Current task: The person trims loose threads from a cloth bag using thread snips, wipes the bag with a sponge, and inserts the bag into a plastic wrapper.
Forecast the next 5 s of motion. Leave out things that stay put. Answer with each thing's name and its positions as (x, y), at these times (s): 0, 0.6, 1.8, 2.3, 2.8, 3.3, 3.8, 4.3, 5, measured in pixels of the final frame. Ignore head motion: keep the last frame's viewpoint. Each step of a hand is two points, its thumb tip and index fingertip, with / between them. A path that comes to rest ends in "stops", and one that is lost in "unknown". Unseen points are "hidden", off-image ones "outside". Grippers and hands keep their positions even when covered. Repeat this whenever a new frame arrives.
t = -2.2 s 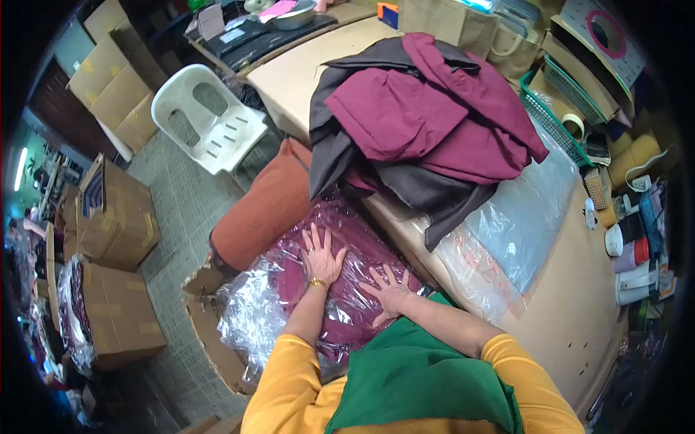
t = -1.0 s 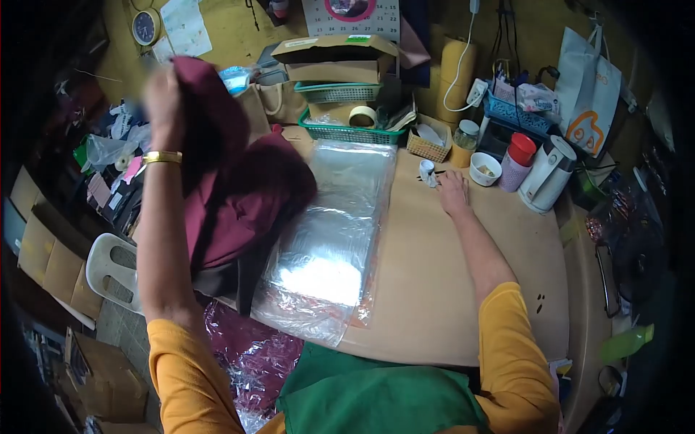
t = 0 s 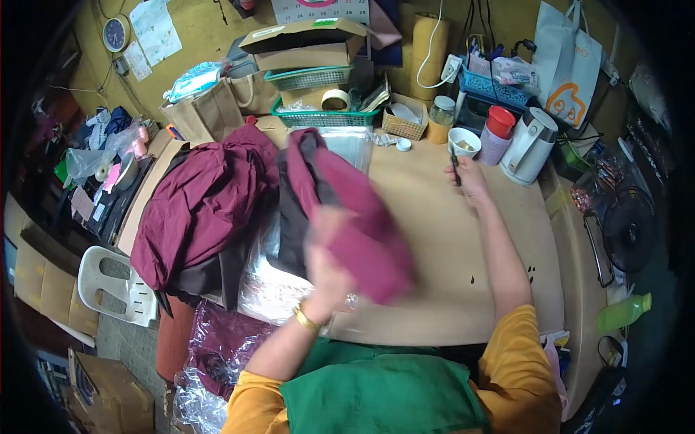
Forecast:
maroon cloth bag with dark lining: (342, 217) (388, 292) (430, 270) (434, 273) (421, 287) stops
black thread snips: (454, 167) (426, 247) (471, 247) (441, 231) (374, 247) (369, 262) (367, 263) (368, 269) (373, 271)
left hand: (374, 262)/(369, 235) (331, 301)/(310, 272) (343, 215)/(321, 199) (369, 241)/(360, 202) (351, 260)/(352, 251) (333, 255)/(333, 239) (347, 268)/(346, 246) (309, 250)/(320, 249) (344, 255)/(351, 255)
right hand: (454, 165)/(448, 167) (421, 248)/(428, 241) (464, 252)/(472, 231) (409, 233)/(410, 212) (355, 254)/(361, 245) (355, 260)/(365, 257) (363, 262)/(367, 256) (358, 266)/(364, 264) (371, 268)/(370, 264)

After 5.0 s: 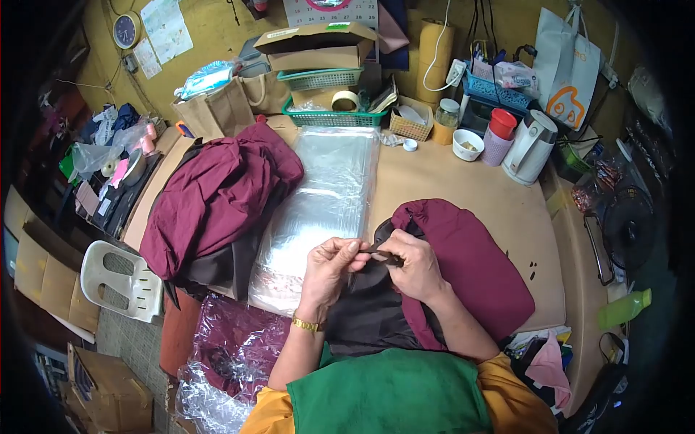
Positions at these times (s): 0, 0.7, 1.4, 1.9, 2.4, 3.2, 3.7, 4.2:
black thread snips: (386, 257) (398, 249) (373, 242) (376, 245) (402, 240) (393, 249) (404, 248) (400, 256)
left hand: (358, 242)/(364, 243) (355, 243)/(359, 244) (350, 239)/(356, 245) (353, 243)/(355, 250) (335, 250)/(324, 232) (355, 247)/(359, 244) (371, 260)/(374, 255) (365, 257)/(371, 252)
right hand: (382, 256)/(382, 252) (381, 250)/(386, 250) (384, 247)/(382, 237) (383, 248)/(385, 236) (380, 242)/(390, 238) (377, 251)/(384, 246) (376, 247)/(379, 247) (386, 259)/(389, 249)

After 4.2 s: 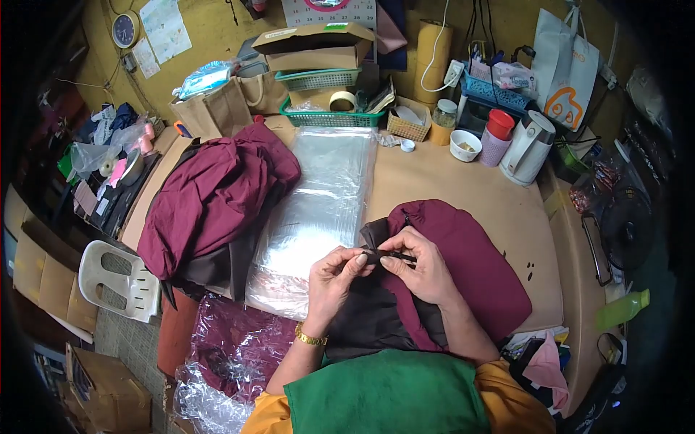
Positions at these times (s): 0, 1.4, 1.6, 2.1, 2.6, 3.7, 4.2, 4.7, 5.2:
maroon cloth bag with dark lining: (427, 282) (419, 284) (415, 282) (411, 280) (409, 282) (403, 277) (427, 264) (429, 269) (436, 270)
black thread snips: (396, 256) (403, 239) (398, 240) (354, 259) (352, 255) (390, 245) (348, 191) (364, 219) (397, 219)
left hand: (361, 258)/(367, 252) (354, 255)/(351, 253) (343, 255)/(339, 262) (324, 252)/(328, 259) (331, 256)/(334, 263) (292, 247)/(281, 237) (347, 247)/(317, 232) (326, 231)/(316, 221) (318, 237)/(321, 224)
right hand: (382, 260)/(386, 250) (384, 236)/(390, 243) (379, 237)/(385, 243) (360, 270)/(361, 250) (359, 261)/(361, 251) (381, 242)/(385, 248) (343, 201)/(347, 188) (354, 224)/(359, 224) (380, 221)/(387, 229)

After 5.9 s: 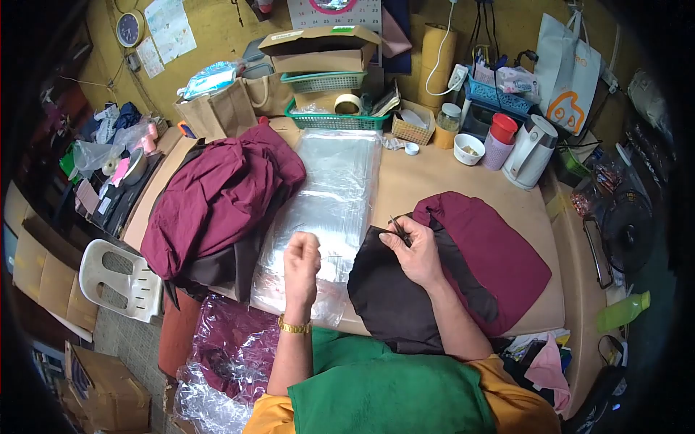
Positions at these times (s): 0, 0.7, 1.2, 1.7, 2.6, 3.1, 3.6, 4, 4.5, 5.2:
black thread snips: (400, 231) (391, 228) (375, 241) (398, 235) (402, 233) (377, 252) (372, 253) (404, 223) (409, 220) (370, 255)
left hand: (315, 236)/(320, 235) (347, 236)/(356, 243) (357, 239)/(363, 244) (316, 233)/(328, 231) (339, 244)/(349, 252) (338, 247)/(344, 257) (342, 250)/(348, 259) (304, 238)/(323, 241) (348, 253)/(348, 258) (342, 254)/(346, 257)
right hand: (382, 235)/(388, 237) (381, 238)/(395, 220) (383, 251)/(383, 238) (380, 237)/(387, 242) (383, 233)/(390, 238) (377, 259)/(381, 244) (372, 256)/(377, 246) (381, 226)/(389, 233) (388, 219)/(398, 227) (374, 262)/(375, 250)

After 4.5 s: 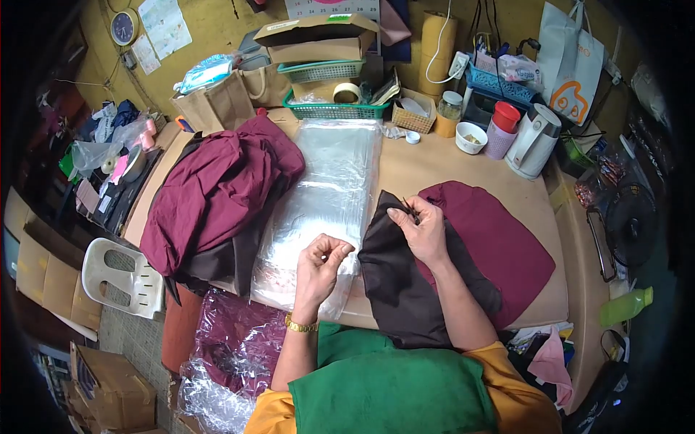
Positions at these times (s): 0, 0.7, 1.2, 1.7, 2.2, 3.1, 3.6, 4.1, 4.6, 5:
maroon cloth bag with dark lining: (451, 265) (449, 264) (444, 265) (445, 252) (444, 250) (429, 251) (427, 254) (425, 255) (430, 254) (447, 239)
black thread snips: (410, 210) (370, 247) (398, 214) (399, 203) (390, 204) (357, 251) (355, 249) (347, 259) (382, 223) (405, 192)
left hand: (348, 245)/(348, 250) (342, 246)/(346, 249) (361, 258)/(342, 249) (312, 246)/(321, 252) (362, 260)/(356, 281) (309, 244)/(322, 260) (307, 243)/(320, 260) (299, 241)/(314, 256) (334, 239)/(333, 242) (298, 249)/(291, 251)
right hand: (389, 209)/(399, 218) (374, 254)/(375, 242) (379, 218)/(385, 214) (393, 196)/(398, 198) (386, 205)/(393, 199) (359, 257)/(360, 246) (357, 253)/(358, 246) (353, 261)/(349, 253) (370, 222)/(379, 214) (400, 190)/(405, 189)

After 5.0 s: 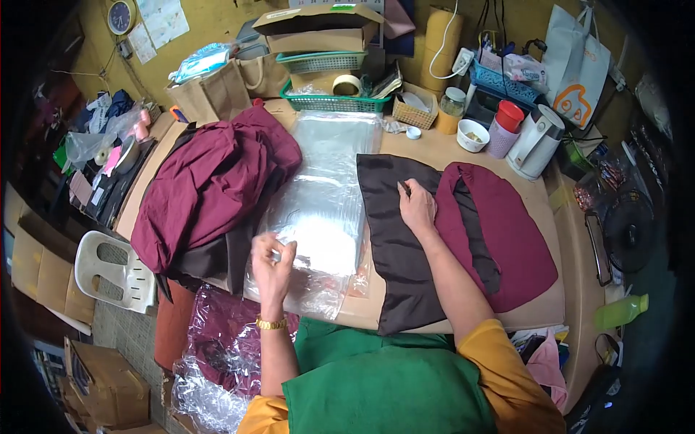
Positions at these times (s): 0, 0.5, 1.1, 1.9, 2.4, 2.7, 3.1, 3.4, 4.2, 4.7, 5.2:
maroon cloth bag with dark lining: (447, 239) (451, 233) (447, 225) (440, 211) (439, 213) (442, 215) (436, 217) (439, 215) (439, 221) (435, 232) (343, 189)
black thread snips: (405, 189) (405, 175) (398, 204) (384, 252) (371, 277) (371, 280) (398, 266) (395, 267) (392, 274) (355, 210) hidden
left hand: (294, 246)/(287, 249) (382, 290)/(375, 292) (374, 296)/(371, 306) (352, 280)/(358, 281) (358, 282)/(366, 285) (362, 287)/(369, 291) (301, 281)/(297, 281) (318, 258)/(314, 234) (364, 288)/(347, 286) (367, 311)/(348, 311) (288, 258)/(276, 239)
right hand: (400, 187)/(405, 186) (402, 176)/(404, 178) (402, 227)/(393, 206) (376, 255)/(378, 240) (382, 284)/(380, 270) (382, 282)/(379, 275) (393, 269)/(398, 240) (394, 270)/(396, 241) (395, 277)/(391, 253) (350, 212)/(367, 200) (395, 32)/(384, 23)

